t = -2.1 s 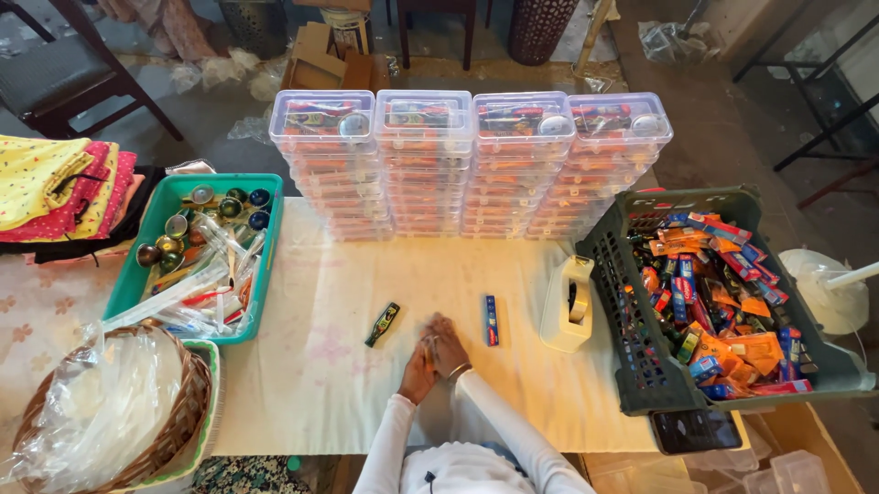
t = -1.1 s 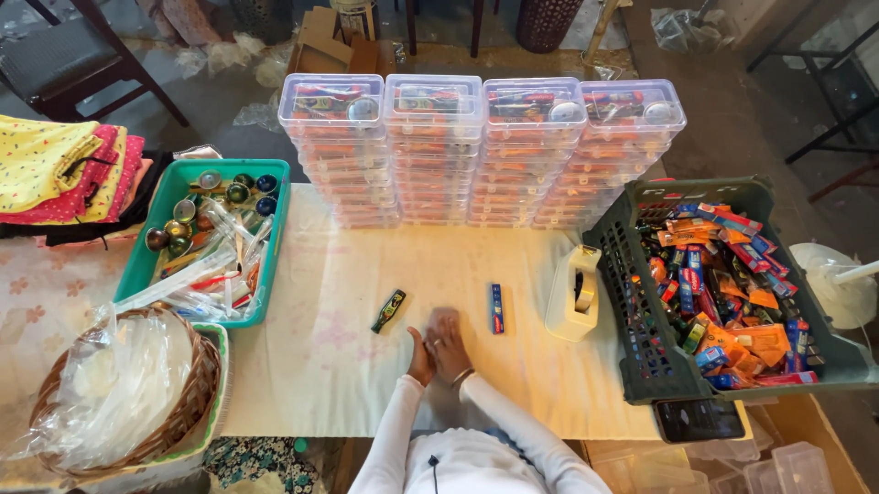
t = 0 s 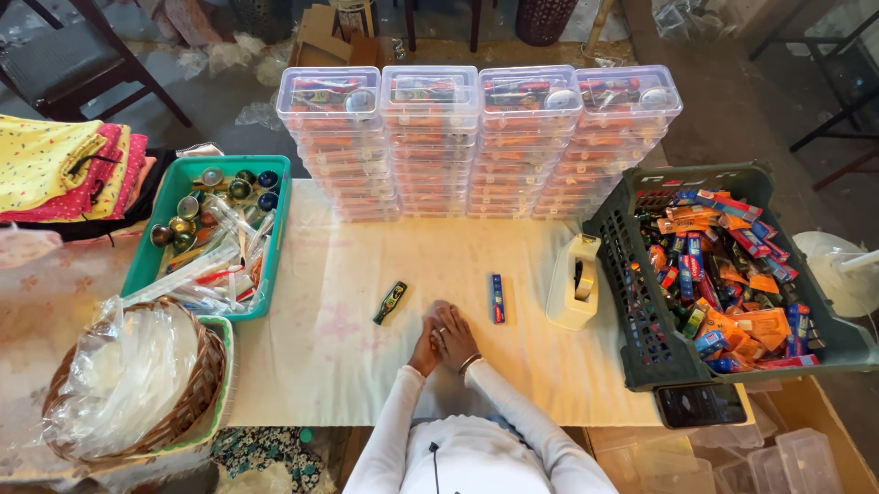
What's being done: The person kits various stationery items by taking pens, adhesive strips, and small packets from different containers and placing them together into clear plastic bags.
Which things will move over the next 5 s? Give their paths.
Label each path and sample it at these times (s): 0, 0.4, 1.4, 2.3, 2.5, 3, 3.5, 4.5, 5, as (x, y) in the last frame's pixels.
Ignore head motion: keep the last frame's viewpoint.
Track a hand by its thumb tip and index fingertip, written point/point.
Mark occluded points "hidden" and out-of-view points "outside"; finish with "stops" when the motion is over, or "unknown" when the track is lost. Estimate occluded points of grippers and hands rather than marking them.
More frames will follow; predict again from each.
brown wiping cloth: (438, 312) (436, 303) (454, 307) (457, 319) (463, 317) (470, 314) (468, 316) (450, 303) (447, 299)
left hand: (425, 312)/(434, 327) (411, 304)/(436, 301) (448, 311)/(458, 316) (464, 344)/(456, 324) (458, 340)/(448, 313) (460, 335)/(461, 323) (448, 332)/(455, 317) (421, 306)/(455, 312) (434, 306)/(450, 306)
right hand: (435, 335)/(432, 315) (431, 336)/(431, 310) (448, 314)/(449, 301) (450, 311)/(453, 314) (456, 309)/(457, 314) (468, 302)/(465, 323) (461, 308)/(461, 312) (447, 306)/(443, 295) (442, 314)/(443, 297)

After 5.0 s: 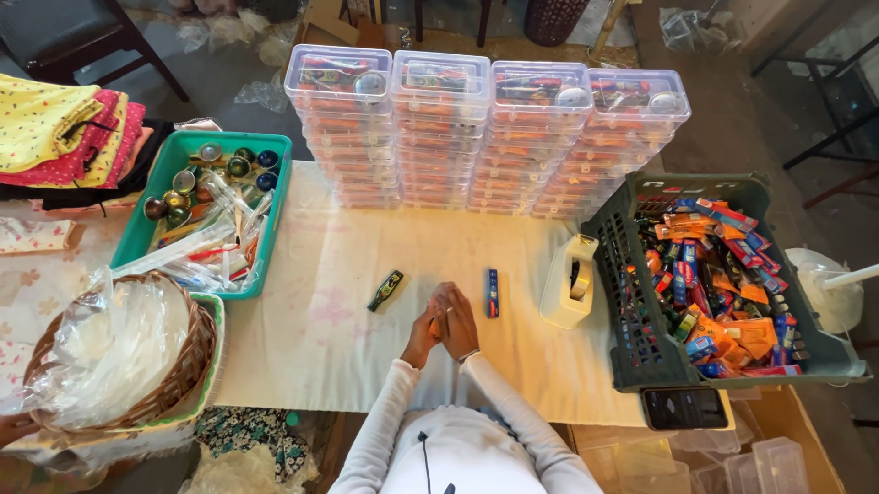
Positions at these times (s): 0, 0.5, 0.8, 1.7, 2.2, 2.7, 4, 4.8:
small orange packet: (435, 328) (428, 326) (436, 327) (468, 332) (461, 338) (462, 330) (446, 311) hidden
brown wiping cloth: (444, 294) (440, 293) (444, 298) (460, 316) (453, 320) (463, 310) (456, 305) (452, 309)
left hand: (429, 300)/(444, 301) (410, 298)/(443, 297) (423, 303)/(449, 303) unknown
right hand: (438, 309)/(439, 292) (430, 316)/(433, 292) (438, 309)/(442, 311) (483, 306)/(452, 308) (473, 310)/(446, 316) (486, 304)/(457, 297) (445, 322)/(446, 306) (451, 329)/(445, 309)

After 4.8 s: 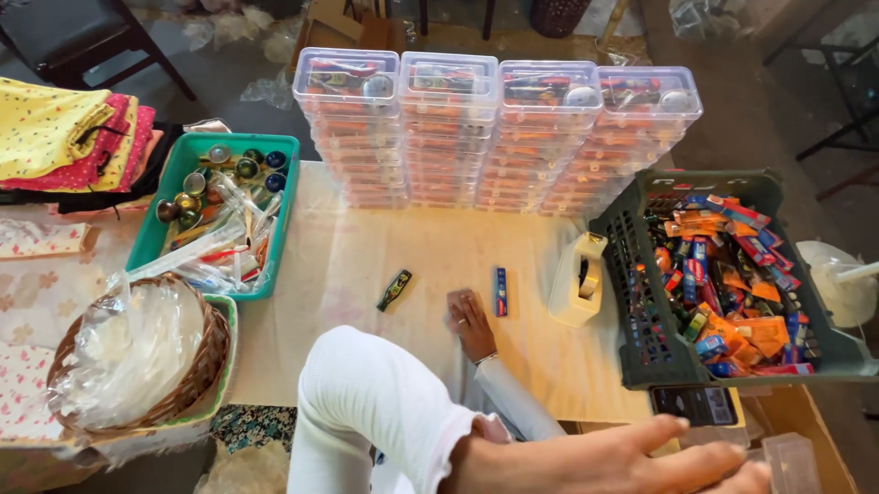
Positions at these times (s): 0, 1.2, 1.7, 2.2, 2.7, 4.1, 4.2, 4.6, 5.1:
brown wiping cloth: (460, 305) (471, 302) (467, 306) (433, 299) (447, 294) (445, 285) (449, 283) (449, 290) (454, 294)
left hand: outside/(740, 493) (528, 355)/(544, 249) (558, 316)/(573, 294) (421, 294)/(444, 296) (398, 298)/(445, 290) (419, 287)/(448, 282) (426, 290)/(452, 285) (427, 297)/(450, 303) (428, 288)/(456, 297)
right hand: (459, 325)/(453, 304) (465, 313)/(468, 289) (453, 311)/(461, 289) (441, 314)/(447, 292) (437, 309)/(434, 299) (431, 314)/(433, 289) (434, 309)/(439, 289) (443, 299)/(445, 293) (446, 297)/(447, 285)

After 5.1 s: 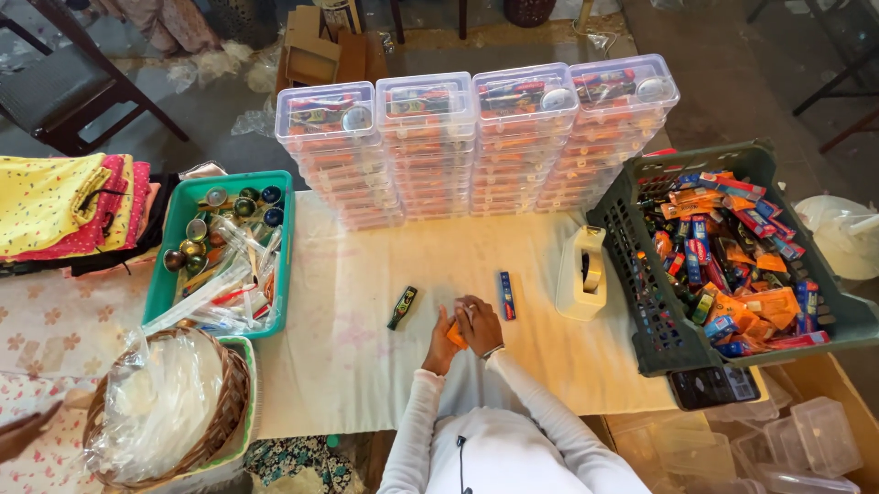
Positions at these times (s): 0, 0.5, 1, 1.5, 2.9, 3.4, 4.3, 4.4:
left hand: (438, 306)/(467, 309) (432, 310)/(453, 302) (456, 319)/(462, 335) (426, 318)/(440, 318) (457, 318)/(449, 303) (440, 310)/(455, 301) (432, 310)/(446, 309) (431, 308)/(448, 310)
right hand: (457, 314)/(456, 301) (443, 328)/(442, 307) (458, 313)/(462, 305) (438, 337)/(433, 315) (472, 314)/(453, 311) (442, 310)/(445, 295) (433, 323)/(438, 304) (437, 321)/(441, 306)

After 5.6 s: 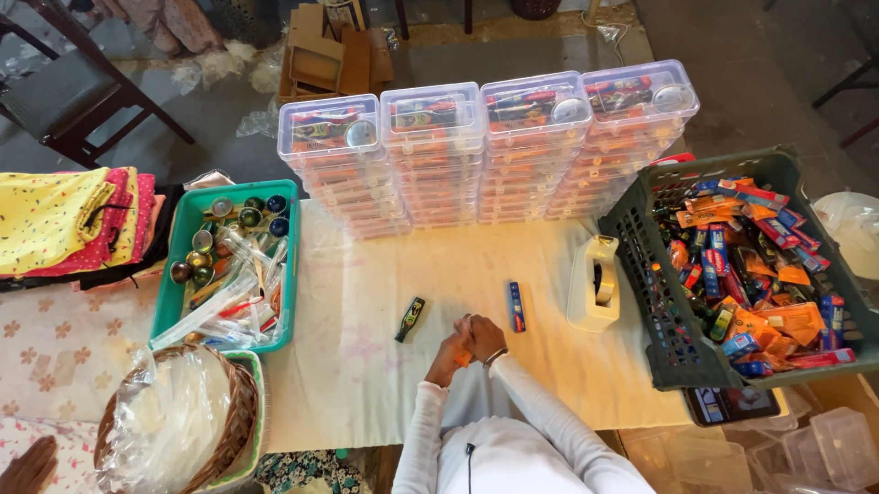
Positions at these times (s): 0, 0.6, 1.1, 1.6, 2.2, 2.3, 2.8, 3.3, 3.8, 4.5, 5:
small orange packet: (461, 354) (474, 331) (423, 314) hidden hidden hidden (464, 346) (424, 328) (391, 317) stops
brown wiping cloth: (464, 327) (474, 305) (439, 324) (466, 296) (459, 302) (466, 298) (466, 314) (505, 305) (489, 297) (470, 300) (494, 292)
small blue and red box: (516, 306) (516, 306) (516, 306) (516, 306) (516, 306) (516, 306) (516, 306) (516, 291) (495, 292) (463, 295) (448, 299)
left hand: (458, 322)/(473, 326) (475, 321)/(471, 315) (430, 313)/(419, 301) (460, 314)/(472, 296) (437, 313)/(461, 295) (447, 315)/(464, 299) (469, 318)/(472, 340) (430, 326)/(425, 320) (445, 319)/(429, 306) (467, 322)/(458, 309) (458, 318)/(443, 302)
right hand: (458, 327)/(461, 325) (493, 301)/(468, 304) (447, 325)/(443, 337) (471, 303)/(463, 291) (446, 327)/(445, 301) (452, 321)/(453, 296) (454, 318)/(458, 311) (508, 292)/(512, 304) (495, 307)/(495, 295) (477, 302)/(466, 297) (507, 292)/(494, 289)

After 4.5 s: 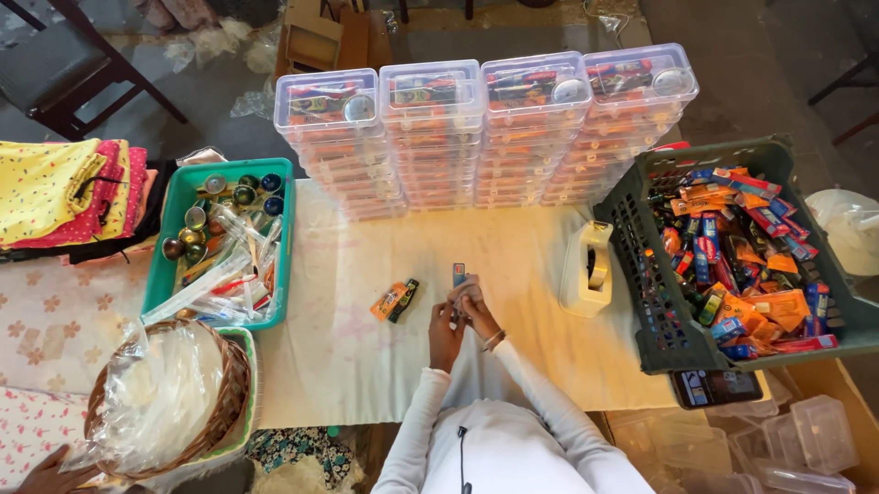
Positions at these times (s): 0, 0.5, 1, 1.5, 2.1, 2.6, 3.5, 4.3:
brown wiping cloth: (466, 291) (490, 283) (466, 289) (489, 306) (497, 300) (479, 278) (464, 294) (459, 311)
small blue and red box: (459, 284) (444, 287) (465, 282) (485, 327) (481, 322) (465, 307) (470, 284) (459, 288)
left hand: (463, 312)/(454, 299) (454, 307)/(439, 291) (470, 316)/(457, 291) (489, 335)/(487, 322) (479, 329)/(482, 324) (468, 315)/(466, 306) (466, 317)/(457, 310) (446, 310)/(459, 323)
right hand: (473, 292)/(462, 287) (503, 283)/(490, 280) (493, 288)/(472, 280) (498, 286)/(495, 297) (503, 284)/(496, 289) (484, 264)/(474, 269) (461, 281)/(458, 281) (451, 298)/(455, 297)

